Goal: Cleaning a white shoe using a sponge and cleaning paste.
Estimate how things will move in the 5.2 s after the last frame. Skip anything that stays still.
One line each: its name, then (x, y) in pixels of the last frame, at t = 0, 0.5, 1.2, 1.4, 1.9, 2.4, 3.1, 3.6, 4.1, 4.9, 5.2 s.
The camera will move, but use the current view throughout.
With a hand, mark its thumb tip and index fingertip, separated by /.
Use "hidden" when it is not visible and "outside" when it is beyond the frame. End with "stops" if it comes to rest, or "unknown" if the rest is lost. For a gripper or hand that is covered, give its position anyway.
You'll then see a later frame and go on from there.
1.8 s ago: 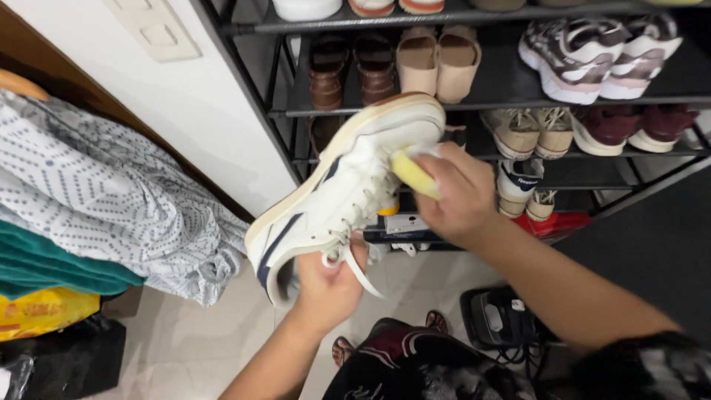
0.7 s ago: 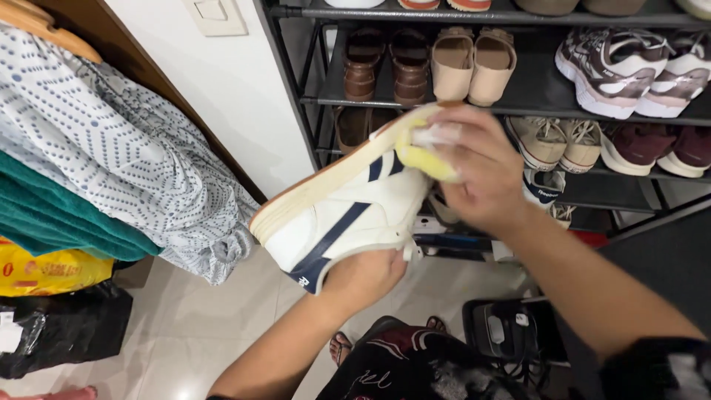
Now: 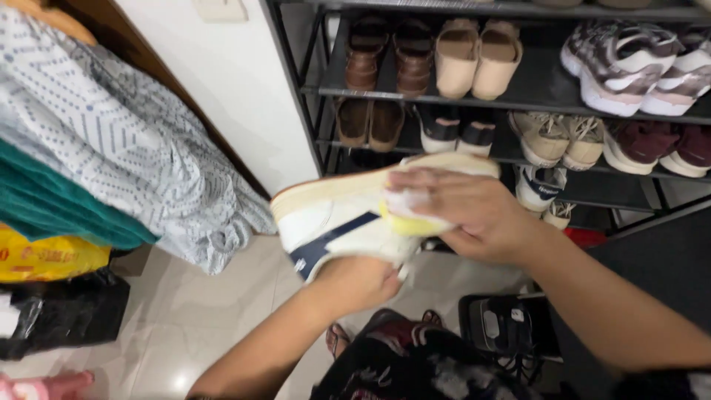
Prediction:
white Reebok sneaker with navy stripes: (372, 211) (394, 196) (397, 218) (407, 226) (377, 181) (351, 151) (371, 182) (353, 188) (342, 189) (340, 182) (351, 186)
round yellow sponge: (411, 219) (345, 245) (463, 188) (476, 190) (459, 170) (370, 177) (396, 202) (424, 167) (370, 168) (395, 237) (406, 221)
left hand: (396, 271)/(416, 236) (407, 281)/(419, 262) (376, 223)/(382, 207) (376, 200)/(386, 192) (370, 175)/(375, 154) (374, 218)/(376, 202) (380, 213)/(389, 192) (349, 205)/(356, 190) (345, 219)/(351, 207) (349, 223)/(351, 220) (354, 219)/(351, 227)
right hand: (435, 212)/(388, 210) (372, 242)/(329, 247) (473, 187)/(451, 190) (488, 189)/(466, 185) (459, 177)/(459, 161) (395, 176)/(368, 142) (420, 207)/(399, 181) (429, 197)/(407, 168) (376, 172)/(380, 153) (395, 231)/(400, 210) (410, 222)/(418, 208)

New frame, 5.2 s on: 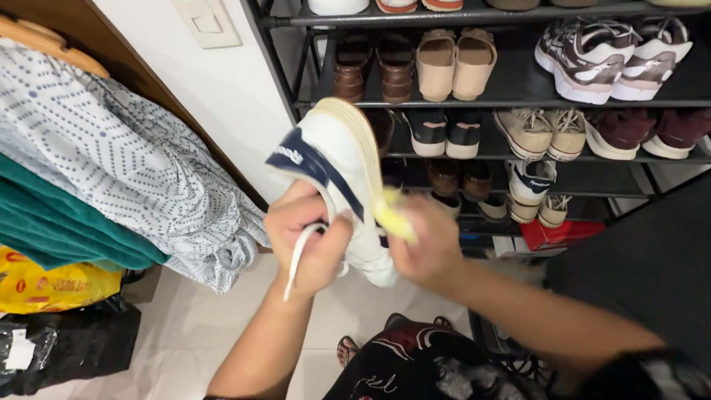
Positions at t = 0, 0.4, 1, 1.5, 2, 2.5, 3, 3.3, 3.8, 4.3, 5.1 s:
white Reebok sneaker with navy stripes: (342, 187) (349, 218) (327, 195) (339, 194) (328, 197) (330, 169) (328, 165) (312, 157) (291, 175) (296, 163) (332, 185)
round yellow sponge: (394, 217) (391, 215) (395, 206) (390, 198) (348, 143) (381, 198) (380, 200) (413, 199) (385, 195) (399, 152) (354, 170)
left hand: (347, 216)/(344, 223) (291, 195)/(327, 197) (340, 198)/(359, 197) (338, 194)/(355, 201) (342, 191)/(353, 186) (282, 149)/(320, 135) (286, 149)/(321, 136) (373, 209)/(374, 206) (384, 233)/(373, 232) (368, 204)/(345, 220) (314, 165)/(354, 183)
right hand: (399, 218)/(403, 203) (392, 218)/(394, 207) (394, 203)/(396, 191) (392, 202)/(398, 195) (355, 174)/(361, 154) (375, 198)/(388, 190) (382, 206)/(381, 192) (419, 208)/(417, 185) (396, 188)/(371, 172) (407, 147)/(395, 137) (378, 205)/(354, 190)

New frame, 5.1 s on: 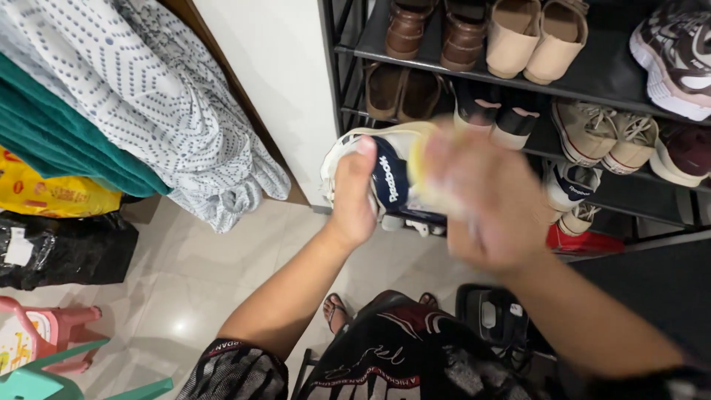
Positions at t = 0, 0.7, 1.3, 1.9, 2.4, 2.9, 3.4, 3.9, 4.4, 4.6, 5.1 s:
white Reebok sneaker with navy stripes: (378, 167) (353, 142) (298, 118) (245, 110) (243, 109) (218, 93) (225, 83) (272, 110) (324, 114) (336, 119) (329, 104)
round yellow sponge: (422, 164) hidden hidden (269, 107) (240, 70) (239, 148) (256, 178) (256, 93) (337, 193) (369, 40) outside
left hand: (363, 141)/(402, 168) (420, 225)/(423, 206) (226, 130)/(278, 122) (230, 148)/(247, 152) (235, 151)/(252, 158) (196, 131)/(213, 120) (193, 128)/(207, 150) (237, 126)/(265, 122) (277, 126)/(308, 122) (293, 127)/(326, 127) (288, 132)/(312, 132)
right hand: (442, 212)/(420, 191) (450, 174)/(400, 183) (361, 197)/(342, 160) (258, 110)/(280, 65) (248, 74)/(228, 52) (259, 156)/(245, 133) (274, 200)/(247, 181) (270, 128)/(249, 90) (361, 187)/(328, 173) (385, 100)/(352, 64) outside

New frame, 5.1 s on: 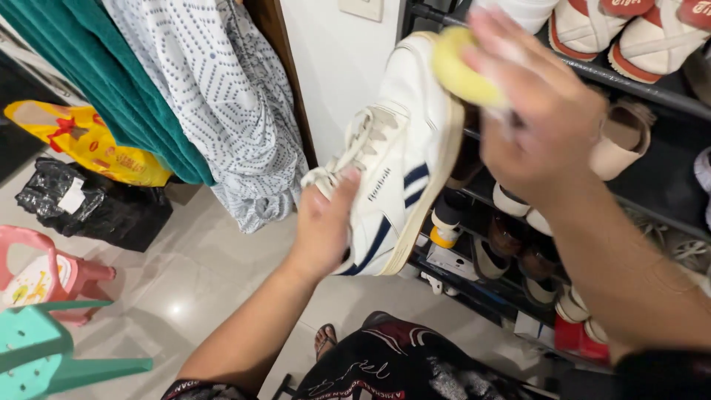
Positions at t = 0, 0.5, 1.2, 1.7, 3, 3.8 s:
white Reebok sneaker with navy stripes: (398, 161) (341, 134) (361, 155) (438, 187) (481, 159) (444, 202)
round yellow sponge: (467, 67) (400, 47) (423, 88) (505, 202) (551, 201) (430, 210)
left hand: (356, 176)/(374, 180) (327, 175)/(333, 156) (365, 199)/(377, 177) (431, 235)/(441, 223) (495, 243)/(518, 218) (424, 277)/(444, 263)
right hand: (504, 94)/(485, 64) (434, 91)/(406, 38) (438, 107)/(440, 94) (511, 227)/(515, 192) (590, 182)/(559, 178) (452, 231)/(420, 205)

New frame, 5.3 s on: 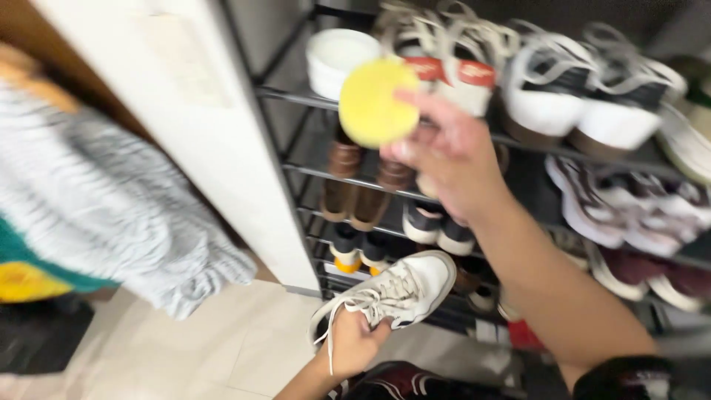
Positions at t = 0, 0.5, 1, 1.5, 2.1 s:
white Reebok sneaker with navy stripes: (389, 296) (327, 271) (364, 292) (461, 366) outside
round yellow sponge: (378, 102) (346, 43) (381, 63) hidden hidden
left hand: (389, 319)/(396, 298) (324, 294)/(333, 277) (351, 312)/(362, 309) (439, 371)/(450, 374) outside
right hand: (400, 149)/(397, 98) (356, 52)/(357, 34) (451, 200)/(444, 188) outside outside

